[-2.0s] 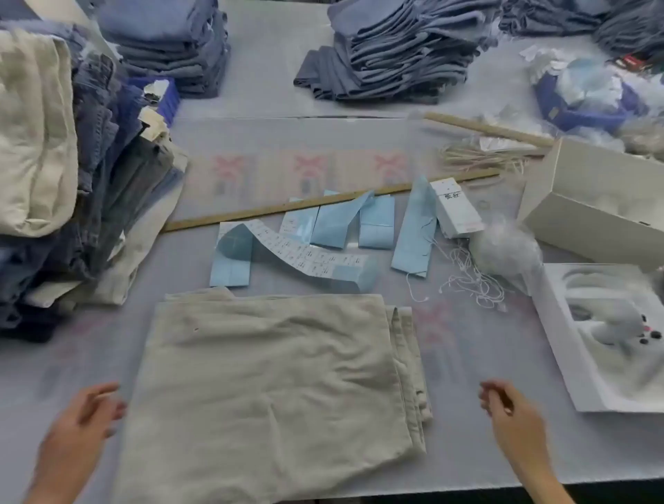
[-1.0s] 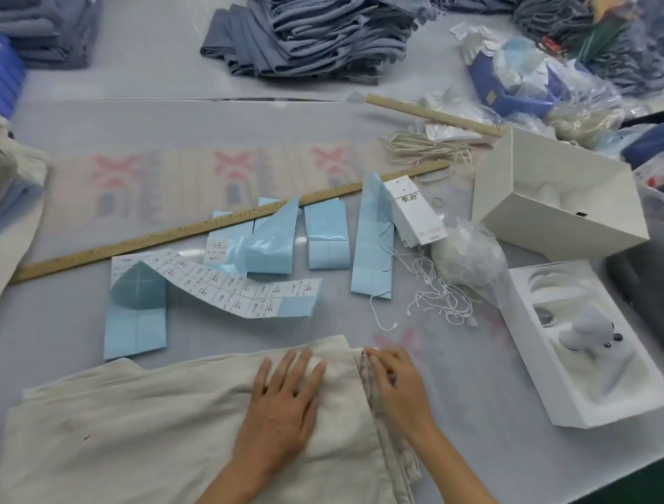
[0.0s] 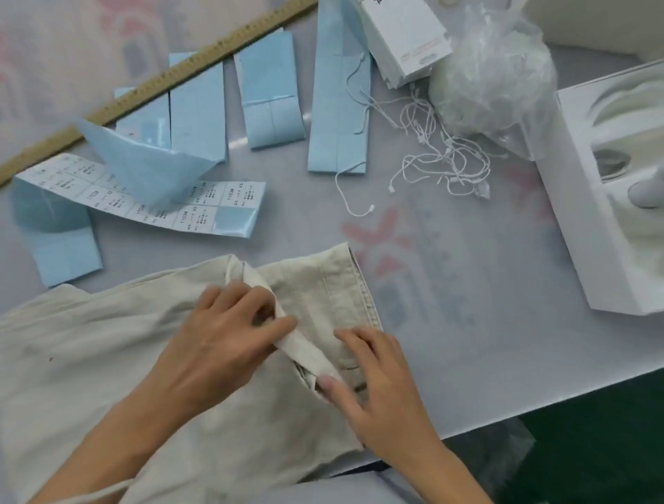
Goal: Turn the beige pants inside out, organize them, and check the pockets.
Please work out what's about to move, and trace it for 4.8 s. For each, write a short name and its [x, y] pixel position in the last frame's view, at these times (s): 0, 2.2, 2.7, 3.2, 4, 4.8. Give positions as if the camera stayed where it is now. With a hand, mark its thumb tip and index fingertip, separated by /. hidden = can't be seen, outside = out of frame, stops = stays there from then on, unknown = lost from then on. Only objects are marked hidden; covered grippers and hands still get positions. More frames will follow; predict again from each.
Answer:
beige pants: [171, 379] [214, 334] [200, 334] [216, 350] [186, 384] [180, 391]
right hand: [328, 368]/[336, 335] [343, 331]/[347, 297] [339, 329]/[330, 305] [334, 335]/[329, 315] [336, 365]/[318, 351] [314, 367]/[304, 355]

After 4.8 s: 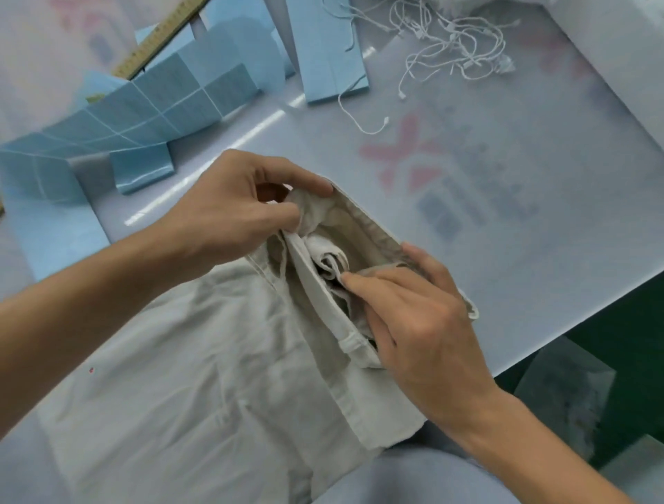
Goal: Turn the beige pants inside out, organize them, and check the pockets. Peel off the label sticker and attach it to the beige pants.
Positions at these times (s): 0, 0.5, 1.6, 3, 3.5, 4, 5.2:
beige pants: [233, 369] [231, 382] [233, 382] [255, 292] stops
long blue label strip: [78, 140] [78, 140] [78, 140] [78, 140] [78, 140] [78, 140] [47, 191]
left hand: [287, 220]/[333, 193] [306, 212]/[348, 189] [352, 280]/[360, 291] [171, 211]/[179, 207] unknown
right hand: [375, 284]/[359, 277] [385, 361]/[350, 321] [423, 304]/[411, 299] [331, 351]/[307, 331] unknown

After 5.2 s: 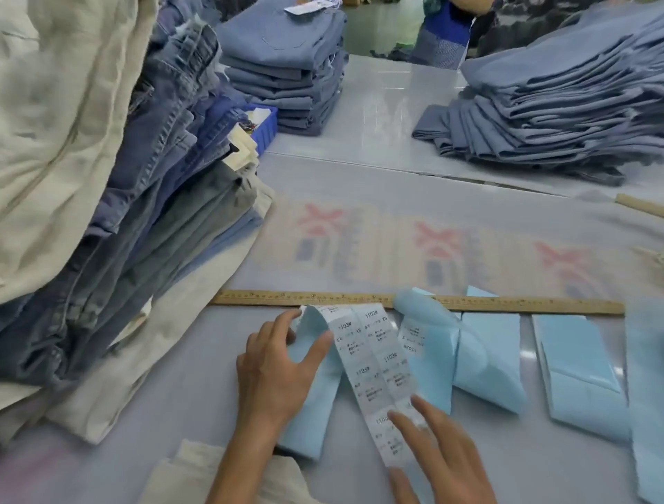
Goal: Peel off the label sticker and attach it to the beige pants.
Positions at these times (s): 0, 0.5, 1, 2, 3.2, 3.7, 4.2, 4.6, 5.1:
long blue label strip: [358, 358] [311, 370] [320, 385] [319, 377] [321, 336] stops
blue label strip with curled end: [486, 353] [486, 353] [486, 353] [486, 353] [471, 372] [478, 420] [524, 360] [508, 349] [505, 354]
blue XL label strip: [646, 400] [646, 400] [646, 400] [646, 400] [646, 400] [646, 400] [646, 400] [646, 400] [653, 430]
left hand: [325, 331]/[305, 317] [289, 336]/[282, 303] [303, 362]/[295, 323] [306, 379]/[296, 328] [397, 389]/[393, 348] [450, 421]/[442, 375] [547, 400]/[567, 360] [547, 408]/[517, 379] [648, 502]/outside
right hand: [379, 437]/[373, 438] [265, 460]/[289, 392] [327, 308]/[331, 264] [329, 308]/[328, 282] [391, 413]/[387, 396] [492, 476]/[485, 428] [540, 362]/[547, 355] outside [649, 363]/[660, 356]

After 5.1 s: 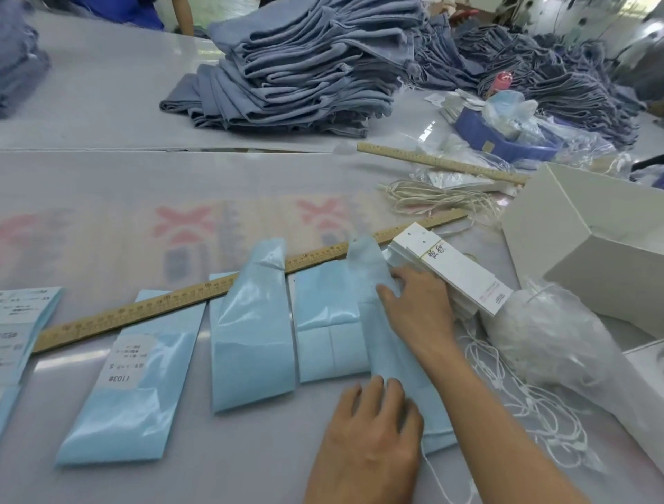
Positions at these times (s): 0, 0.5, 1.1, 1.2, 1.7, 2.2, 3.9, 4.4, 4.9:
blue XL label strip: [394, 343] [413, 377] [413, 420] [413, 419] [415, 397] [410, 390] [416, 369] stops
small white label sticker: hidden [389, 374] [396, 413] [397, 410] [420, 394] [415, 392] outside outside outside
left hand: [389, 418]/[396, 417] [383, 402]/[414, 370] [386, 411]/[381, 361] [396, 414]/[382, 360] [404, 428]/[410, 421] [401, 426]/[418, 415] outside unknown
right hand: [382, 284]/[392, 275] [418, 417]/[434, 395] [521, 438]/[515, 412] [435, 435]/[444, 401] [426, 430]/[430, 401] [431, 422]/[427, 411] outside [502, 323]/[491, 320] [513, 307]/[499, 299]

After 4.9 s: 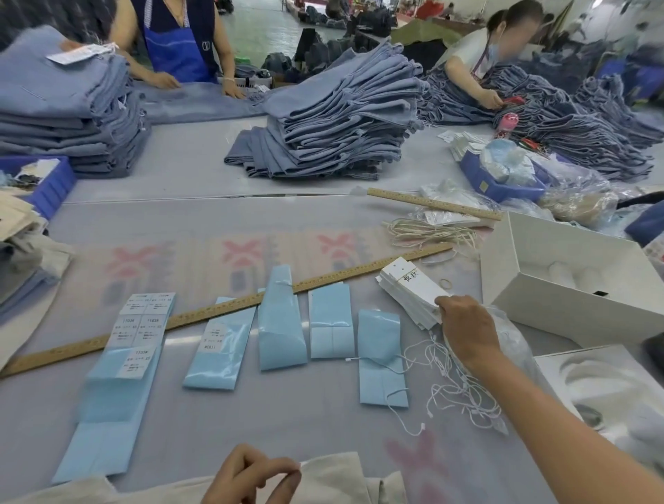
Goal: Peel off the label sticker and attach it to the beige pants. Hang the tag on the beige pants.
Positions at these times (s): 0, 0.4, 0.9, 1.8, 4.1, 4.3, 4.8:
small white label sticker: [332, 434] [324, 427] [301, 424] outside outside outside outside
white hang tag: [417, 284] [417, 281] [383, 379] outside outside outside outside
white tag string: [399, 416] [399, 416] [399, 416] [399, 416] hidden [390, 395] [390, 433]
left hand: [306, 476]/[299, 472] [322, 443]/[320, 433] [293, 447]/[297, 422] outside outside outside outside
right hand: [453, 321]/[445, 314] [448, 293]/[437, 290] [390, 418]/[376, 405] outside [375, 402]/[390, 400] [385, 409]/[385, 409] [380, 423]/[381, 428]

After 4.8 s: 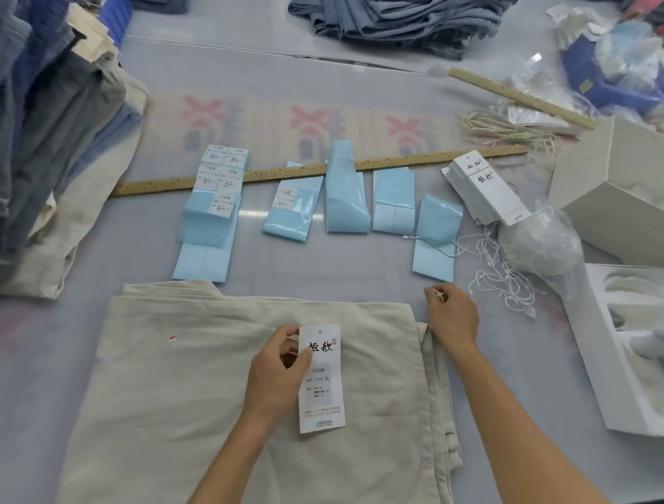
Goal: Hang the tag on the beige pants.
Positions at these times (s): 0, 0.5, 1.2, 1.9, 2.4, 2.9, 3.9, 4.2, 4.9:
beige pants: [265, 405] [265, 405] [265, 405] [265, 405] [265, 405] [265, 405] [265, 405] [279, 396] [269, 393]
small white label sticker: [321, 385] [323, 399] [325, 404] [320, 402] [318, 404] [350, 421] [435, 467] [512, 474] hidden
white hang tag: [321, 378] [322, 391] [324, 399] [319, 395] [317, 396] [313, 399] [439, 466] [518, 481] hidden
white tag string: [440, 295] [320, 363] [326, 356] [321, 356] [319, 359] [316, 364] [480, 454] outside [509, 488]
left hand: [308, 349]/[307, 335] [306, 352]/[308, 349] [309, 356]/[314, 345] [305, 355]/[310, 342] [294, 356]/[312, 342] [307, 352]/[312, 356] [421, 359]/[434, 298] [372, 385]/[374, 372] [452, 445]/[447, 424]
right hand: [428, 289]/[427, 293] [318, 361]/[312, 357] [324, 349]/[321, 357] [321, 353]/[320, 363] [317, 356]/[316, 365] [315, 364]/[313, 367] [440, 464]/[444, 464] outside/[559, 495] [488, 478]/[484, 495]

